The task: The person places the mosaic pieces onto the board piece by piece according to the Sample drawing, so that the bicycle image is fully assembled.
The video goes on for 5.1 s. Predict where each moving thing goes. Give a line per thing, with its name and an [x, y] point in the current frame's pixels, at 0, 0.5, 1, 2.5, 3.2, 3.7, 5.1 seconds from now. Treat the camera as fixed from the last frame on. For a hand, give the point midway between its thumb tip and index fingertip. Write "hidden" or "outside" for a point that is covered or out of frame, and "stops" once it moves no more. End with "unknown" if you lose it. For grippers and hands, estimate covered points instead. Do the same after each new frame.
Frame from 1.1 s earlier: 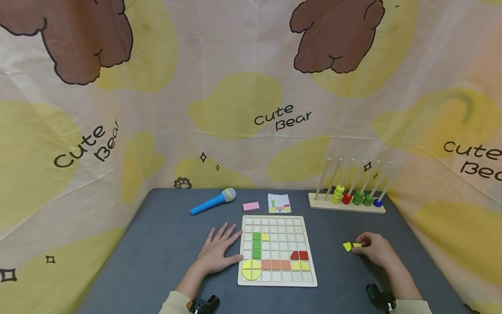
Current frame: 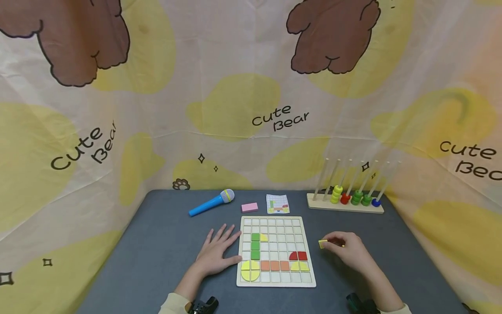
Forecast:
yellow quarter-circle mosaic piece: [322, 243] [306, 261] [305, 274] stops
yellow quarter-circle mosaic piece: [345, 246] [345, 246] [345, 246] hidden [346, 249] [345, 245] [314, 240]
right hand: [320, 244] [305, 260] [304, 274] [315, 254] [341, 241] [344, 249] [309, 243]

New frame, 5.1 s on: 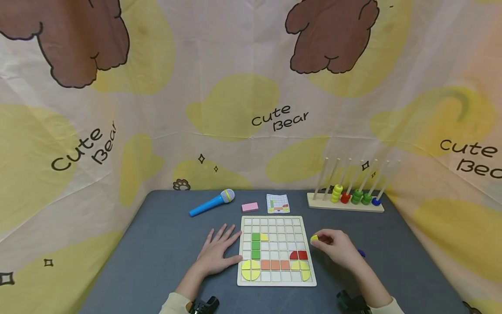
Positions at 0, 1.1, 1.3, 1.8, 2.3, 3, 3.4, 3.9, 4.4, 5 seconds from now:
yellow quarter-circle mosaic piece: [315, 239] [295, 269] [296, 272] stops
right hand: [309, 242] [294, 269] [293, 273] [293, 276] [295, 274] [305, 257] [320, 248] [347, 244] [352, 249] [355, 253]

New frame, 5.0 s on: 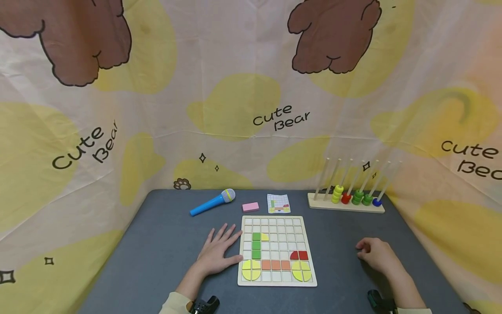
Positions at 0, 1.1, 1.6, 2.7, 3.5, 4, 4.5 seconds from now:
dark blue semicircle mosaic piece: [362, 252] [321, 249] [298, 266] [293, 266] [277, 271] stops
right hand: [355, 254] [320, 250] [299, 262] [288, 270] [273, 276] stops

